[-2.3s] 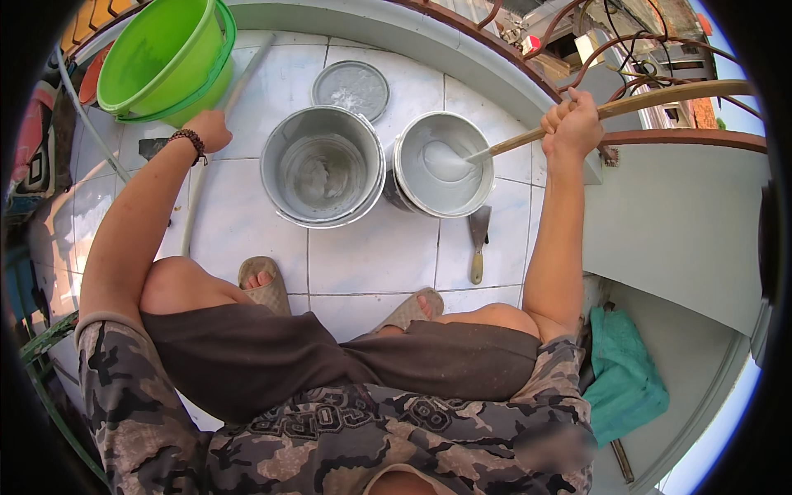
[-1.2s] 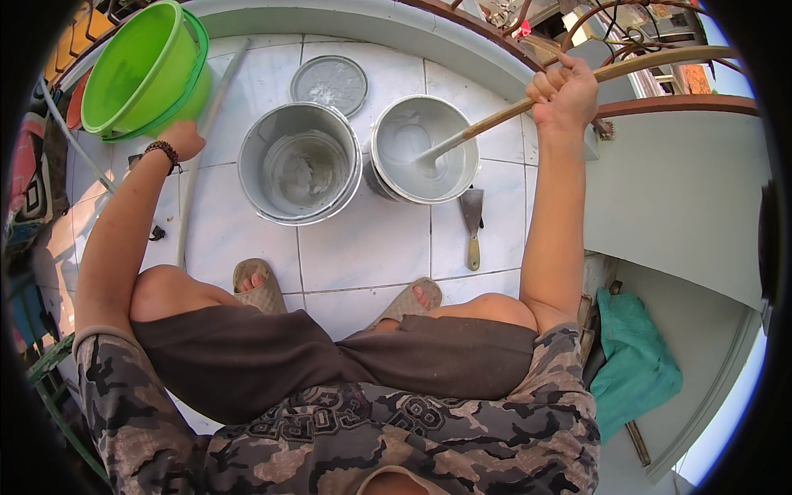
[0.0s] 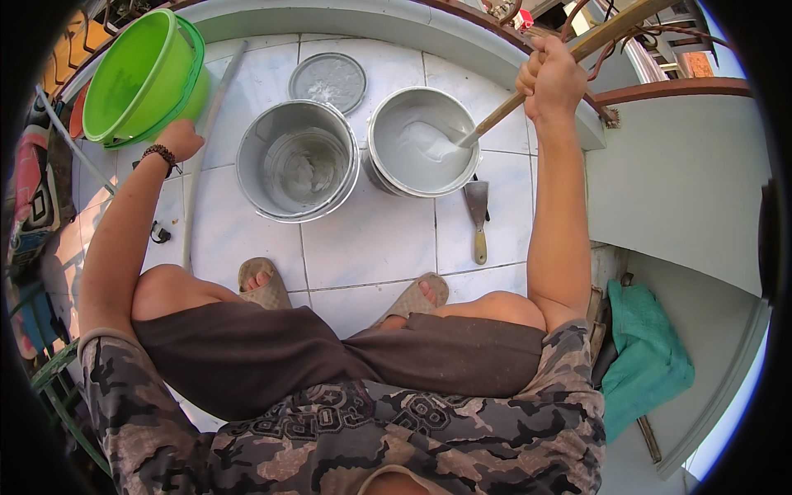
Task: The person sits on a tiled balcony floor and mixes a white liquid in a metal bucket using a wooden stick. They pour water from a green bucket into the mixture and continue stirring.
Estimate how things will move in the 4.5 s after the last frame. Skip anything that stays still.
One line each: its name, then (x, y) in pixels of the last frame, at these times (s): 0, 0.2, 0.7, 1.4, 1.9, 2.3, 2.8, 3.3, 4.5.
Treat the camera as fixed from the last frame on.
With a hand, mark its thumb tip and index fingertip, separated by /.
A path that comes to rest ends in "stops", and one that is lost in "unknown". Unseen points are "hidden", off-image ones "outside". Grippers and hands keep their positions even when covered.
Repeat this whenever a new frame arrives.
long wooden stirring stick: (551, 68) (549, 68) (561, 68) (528, 55) (535, 50) (572, 75) (567, 76) (577, 112) (600, 149)
left hand: (198, 139)/(190, 136) (198, 143)/(189, 141) (200, 142)/(193, 138) (204, 144)/(195, 141) (204, 144)/(196, 141) (214, 138)/(204, 134) (206, 143)/(195, 139) (212, 154)/(206, 149) (231, 176)/(234, 177)
right hand: (537, 34)/(555, 62) (558, 27)/(574, 58) (534, 41)/(554, 71) (503, 25)/(524, 52) (537, 16)/(558, 52) (573, 41)/(582, 70) (558, 50)/(570, 76) (635, 65)/(645, 105) unknown

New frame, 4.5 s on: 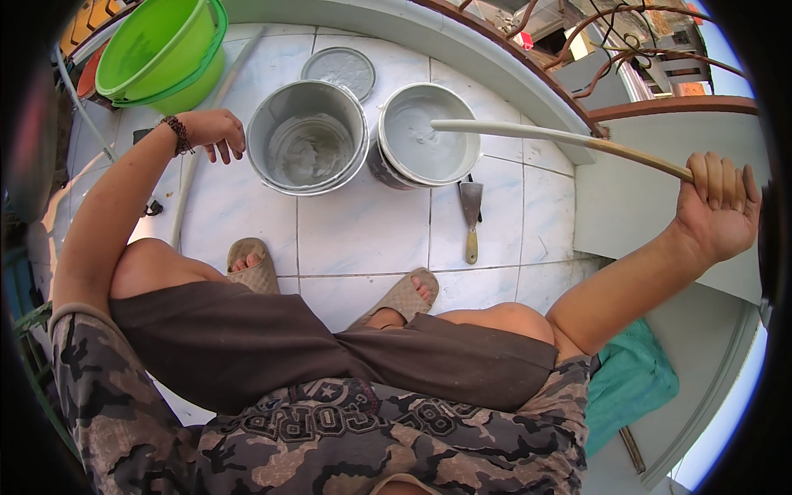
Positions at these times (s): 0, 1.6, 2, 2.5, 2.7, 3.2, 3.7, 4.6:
long wooden stirring stick: (594, 144) (582, 135) (584, 131) (582, 127) (621, 122) (586, 175) (602, 150) (590, 133)
left hand: (238, 147)/(238, 150) (207, 159)/(204, 158) (214, 109)/(207, 110) (378, 76)/(375, 59) (587, 132)/(598, 95) (620, 200)/(627, 166) (586, 171)/(602, 132) (563, 159)/(564, 165)
right hand: (740, 169)/(733, 210) (715, 134)/(711, 176) (712, 126)/(708, 170) (716, 127)/(705, 162) (725, 125)/(713, 155) (724, 203)/(710, 214) (697, 168)/(677, 173) (572, 113)/(551, 119)

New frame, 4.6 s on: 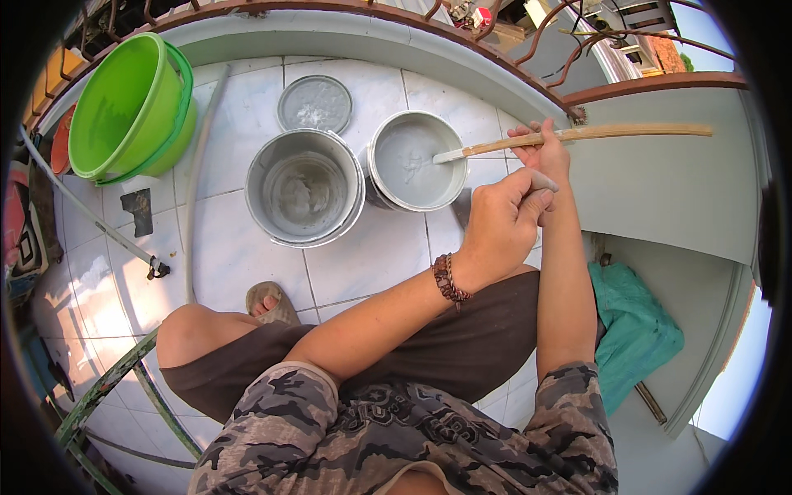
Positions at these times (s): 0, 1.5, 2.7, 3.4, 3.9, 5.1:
long wooden stirring stick: (569, 134) (533, 134) (565, 136) (603, 147) stops
green plastic bucket: (132, 109) (138, 108) (133, 78) (272, 12) (355, 21) (376, 39)
left hand: (548, 193)/(550, 197) (115, 157)/(107, 179) (60, 118)/(55, 96) outside outside outside
right hand: (550, 118)/(529, 123) (468, 166)/(476, 166) (474, 153)/(476, 142) (550, 178)/(546, 164) (568, 186)/(557, 174) (565, 175)/(551, 164)

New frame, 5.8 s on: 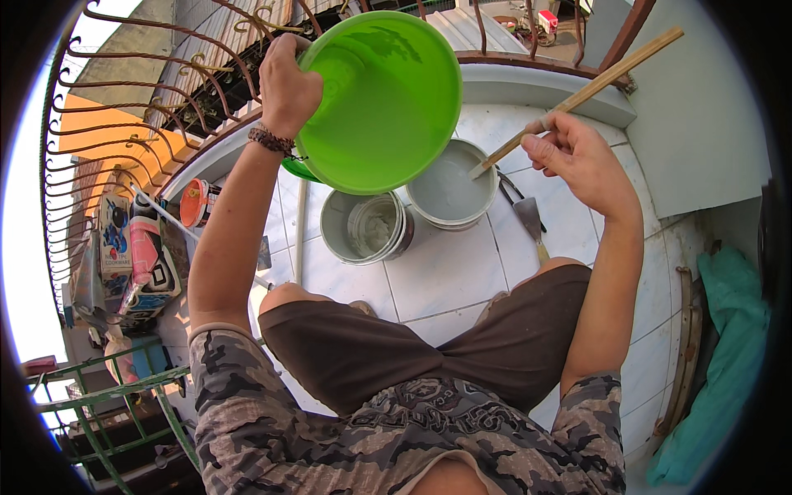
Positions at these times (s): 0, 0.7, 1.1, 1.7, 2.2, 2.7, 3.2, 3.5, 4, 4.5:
long wooden stirring stick: (577, 100) (581, 100) (580, 101) (582, 103) (584, 104) (585, 107) (586, 106) (585, 105) (586, 106) (592, 108)
green plastic bucket: (374, 104) (383, 102) (387, 103) (388, 103) (391, 102) (394, 101) (392, 99) stops
right hand: (526, 140)/(533, 139) (535, 135)/(541, 139) (536, 135)/(541, 138) (539, 134)/(543, 138) (543, 134)/(547, 139) (545, 138)/(548, 140) (545, 136)/(547, 140) (546, 137)/(548, 141) (548, 138)/(550, 142) (554, 147)/(553, 145)

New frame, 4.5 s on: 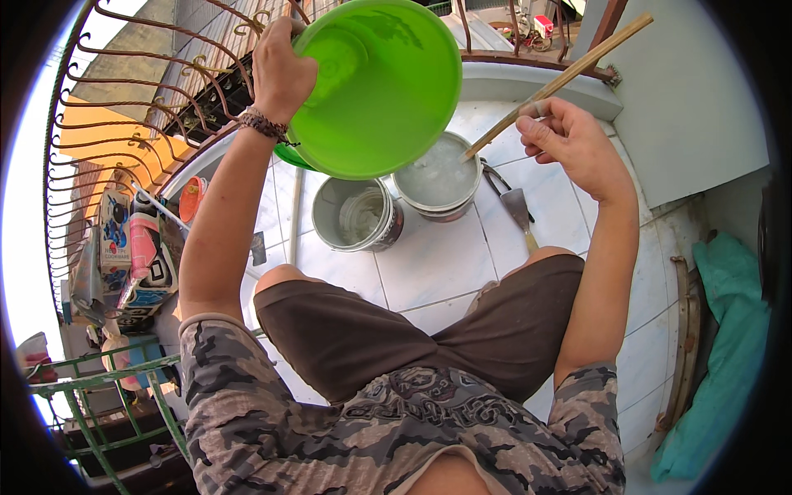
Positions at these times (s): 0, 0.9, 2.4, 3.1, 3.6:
long wooden stirring stick: (557, 83) (523, 86) (503, 58) (456, 58) (503, 83)
green plastic bucket: (371, 89) (276, 107) (238, 189) stops
left hand: (298, 50)/(300, 32) (210, 124)/(203, 119) (199, 186)/(190, 182) (491, 173)/(463, 146) (501, 127)/(489, 98)
right hand: (521, 120)/(524, 122) (505, 112)/(509, 116) (502, 42)/(488, 61) (439, 30)/(455, 61) (489, 36)/(510, 63)

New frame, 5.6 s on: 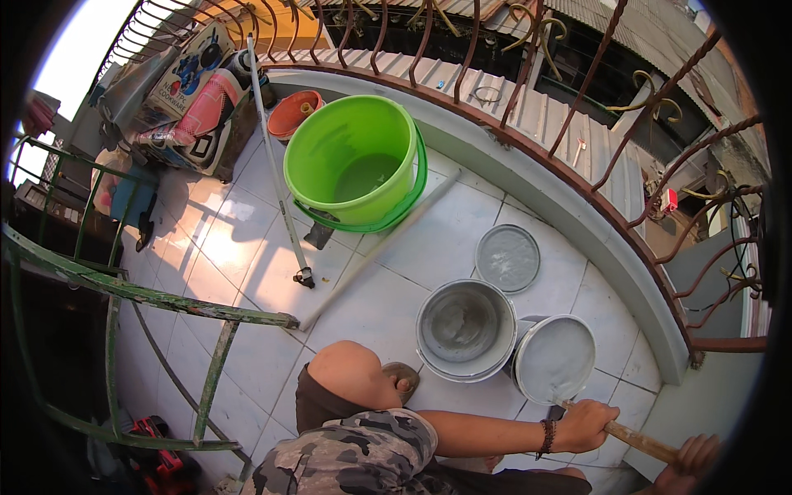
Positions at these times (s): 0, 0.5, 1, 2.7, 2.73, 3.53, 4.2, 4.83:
long wooden stirring stick: (629, 436) (623, 407) (637, 420) (642, 400) (644, 398) (641, 424) (640, 437) (649, 423)
left hand: (598, 427)/(600, 421) (600, 395)/(608, 385) (613, 414)/(617, 409) (606, 375)/(610, 376) (610, 371)/(614, 373) (604, 412)/(606, 409) (626, 417)/(630, 415) (603, 407)/(601, 405)

